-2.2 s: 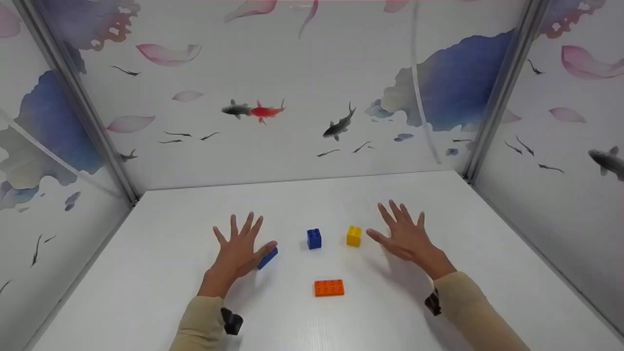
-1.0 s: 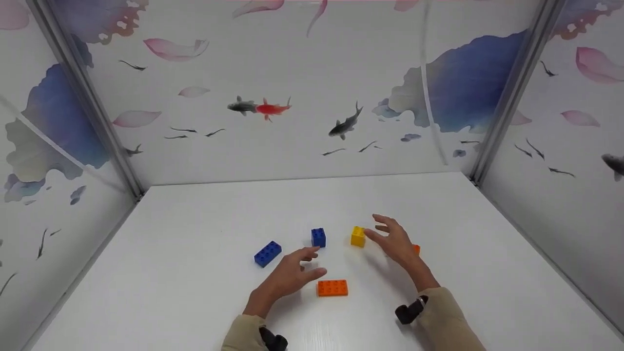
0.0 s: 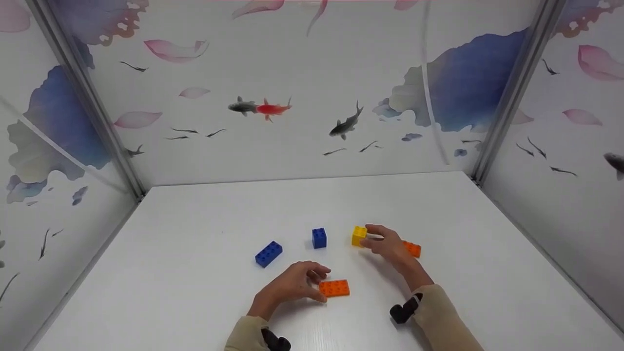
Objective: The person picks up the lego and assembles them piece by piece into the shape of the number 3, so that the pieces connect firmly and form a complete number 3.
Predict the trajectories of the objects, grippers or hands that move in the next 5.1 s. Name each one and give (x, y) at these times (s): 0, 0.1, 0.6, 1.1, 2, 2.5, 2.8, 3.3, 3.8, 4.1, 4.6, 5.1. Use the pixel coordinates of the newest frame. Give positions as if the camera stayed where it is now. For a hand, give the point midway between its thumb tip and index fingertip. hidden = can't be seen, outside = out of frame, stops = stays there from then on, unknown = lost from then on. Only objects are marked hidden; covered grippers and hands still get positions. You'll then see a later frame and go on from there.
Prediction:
yellow square brick: (360, 236) (360, 236) (359, 236) (358, 230) (347, 242) (344, 268) (346, 273) (344, 278) stops
right hand: (366, 234) (367, 235) (367, 234) (366, 227) (354, 237) (351, 264) (352, 268) (350, 273) stops

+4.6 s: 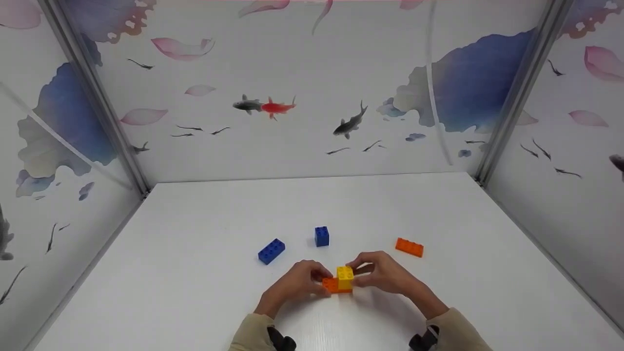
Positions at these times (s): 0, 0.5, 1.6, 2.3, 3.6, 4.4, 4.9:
left hand: (336, 285) (336, 285) (336, 285) (336, 286) (335, 285) (334, 281) (305, 258)

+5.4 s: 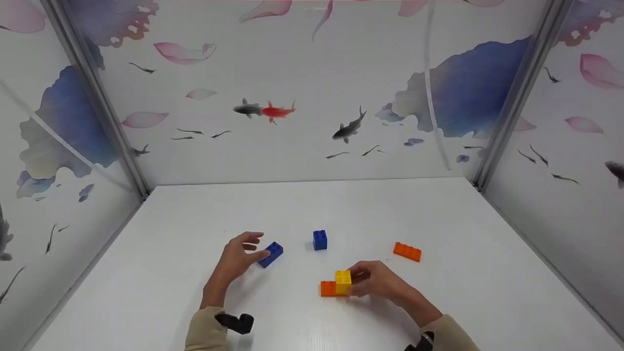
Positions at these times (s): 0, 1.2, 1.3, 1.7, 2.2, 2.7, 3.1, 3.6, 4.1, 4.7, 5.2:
long blue brick: (271, 254) (269, 254) (269, 254) (270, 253) (284, 240) (301, 238) (320, 245) (332, 256) (336, 268) (338, 272) (338, 273)
left hand: (271, 244) (271, 257) (272, 258) (273, 253) (284, 240) (299, 236) (315, 242) (328, 252) (332, 264) (335, 270) (338, 270)

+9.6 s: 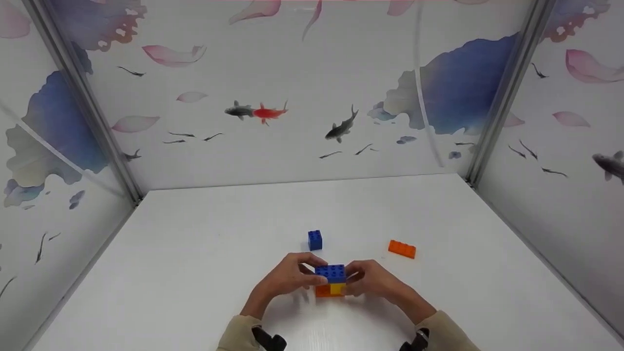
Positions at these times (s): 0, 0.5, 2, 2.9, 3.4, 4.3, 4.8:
blue square brick: (315, 240) (315, 240) (315, 239) (311, 232) (320, 240) (332, 251) (335, 258)
left hand: (332, 271) (309, 247) (320, 235) (316, 227) (326, 233) (336, 245) (340, 256)

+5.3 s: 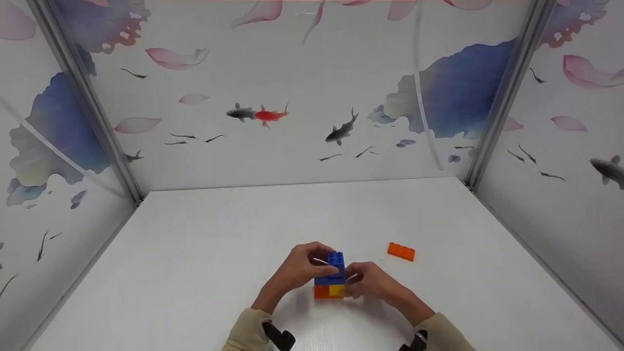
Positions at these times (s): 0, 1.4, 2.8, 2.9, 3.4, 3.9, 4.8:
left hand: (341, 261) (343, 263) (347, 265) (346, 265) (343, 263) (337, 263) (325, 274)

